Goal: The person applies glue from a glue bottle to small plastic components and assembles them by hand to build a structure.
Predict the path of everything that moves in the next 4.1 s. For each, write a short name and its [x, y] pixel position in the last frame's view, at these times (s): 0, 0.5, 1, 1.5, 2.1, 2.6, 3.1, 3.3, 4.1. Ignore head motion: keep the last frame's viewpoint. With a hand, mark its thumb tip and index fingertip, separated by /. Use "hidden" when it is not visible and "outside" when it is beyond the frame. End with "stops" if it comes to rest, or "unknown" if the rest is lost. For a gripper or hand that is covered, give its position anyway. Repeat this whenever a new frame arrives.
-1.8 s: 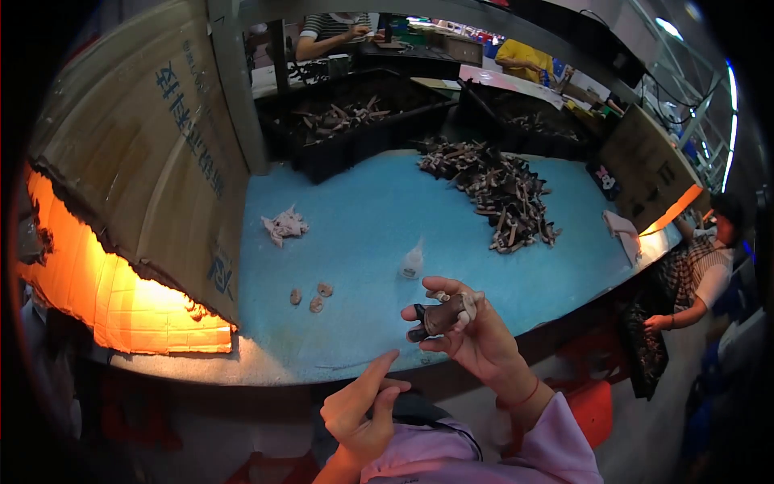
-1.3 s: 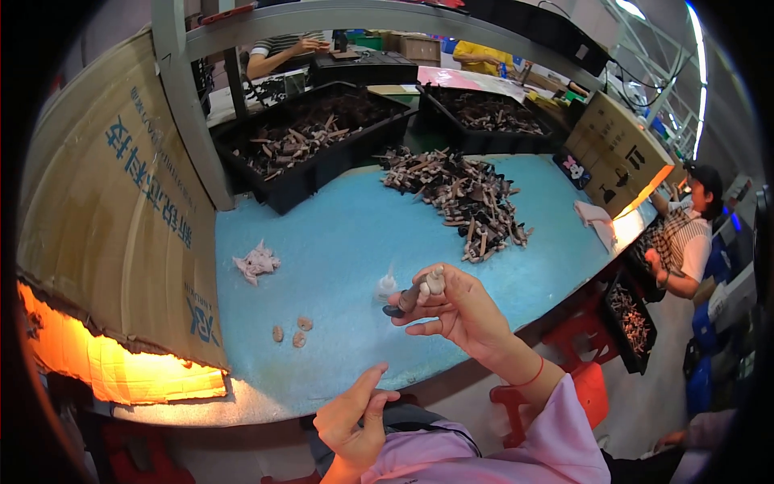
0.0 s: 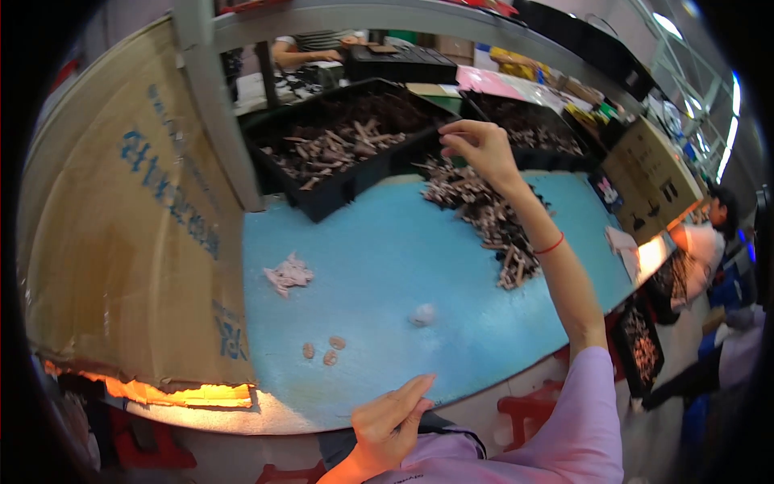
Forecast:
brown toy figurine with sword: hidden hidden [499, 304] [477, 347] [383, 399] [351, 393] [349, 390] [349, 393] [352, 397]
brown toy figurine with sword: hidden [509, 272] [468, 293] stops
white plastic glue bottle: [423, 315] [423, 315] [423, 315] [423, 315] [423, 315] [450, 333] [454, 407] [450, 413] [445, 420]
left hand: [419, 401]/[424, 383] [431, 409]/[435, 405] [435, 414]/[445, 404] [450, 384]/[450, 359] [380, 411]/[388, 398] [359, 400]/[347, 392] [353, 395]/[338, 388] [352, 402]/[334, 392] [356, 407]/[336, 398]
right hand: [446, 139]/[443, 132] [506, 290]/[506, 260] [487, 323]/[481, 288] [520, 402]/[519, 292] [462, 342]/[461, 326] [443, 342]/[445, 329] [438, 420]/[453, 396] [431, 429]/[447, 401] [425, 438]/[446, 410]

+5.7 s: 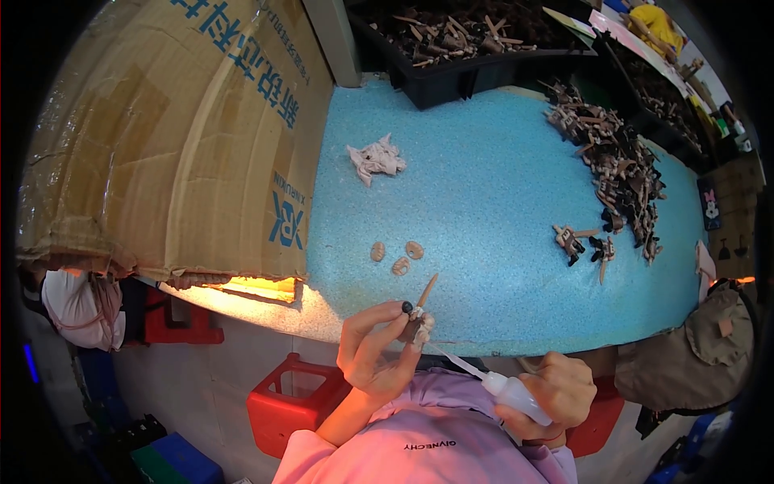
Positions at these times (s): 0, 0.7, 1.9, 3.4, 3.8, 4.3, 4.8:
white plastic glue bottle: [518, 397] [524, 403] [523, 397] [524, 397] [512, 409] [505, 409] [510, 403]
left hand: [416, 333]/[405, 318] [423, 338]/[414, 327] [427, 344]/[409, 330] [429, 345]/[412, 338] stops

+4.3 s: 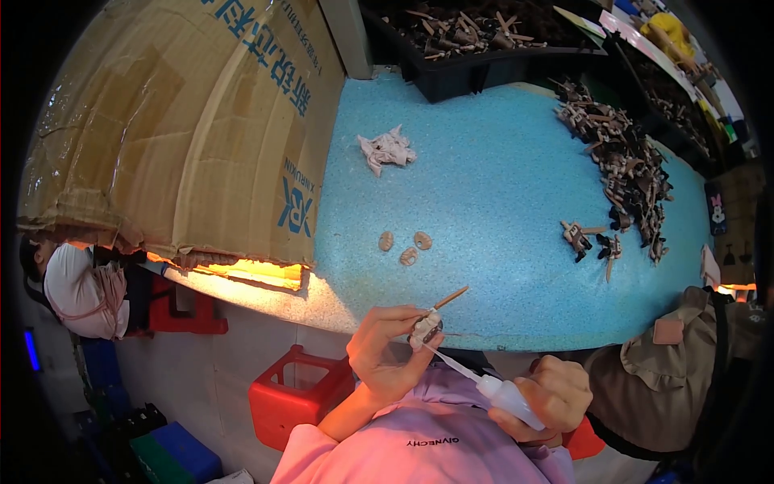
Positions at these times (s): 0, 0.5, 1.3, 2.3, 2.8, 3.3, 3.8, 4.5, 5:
brown toy figurine with sword: [426, 329] [425, 331] [421, 329] [356, 330] [361, 326] [394, 322] [393, 327] stops
white plastic glue bottle: [512, 401] [517, 394] [520, 386] [487, 224] [481, 226] stops
small tan oval plastic piece: [423, 241] [423, 241] [423, 241] [423, 241] [430, 246] [409, 333] [408, 332] [410, 336] [414, 334]
left hand: [433, 336]/[415, 330] [434, 341]/[417, 330] [431, 339]/[412, 330] [361, 337]/[346, 321] [370, 332]/[353, 322] [390, 324]/[376, 314] [385, 324]/[375, 317] [384, 329]/[375, 317] [386, 330]/[376, 321]
right hand: [486, 414]/[516, 384] [485, 404]/[522, 383] [483, 395]/[523, 378] [506, 236]/[514, 219] [436, 252]/[433, 236] [420, 338]/[412, 324] [420, 334]/[423, 323] [416, 338]/[421, 322] [418, 343]/[419, 318]

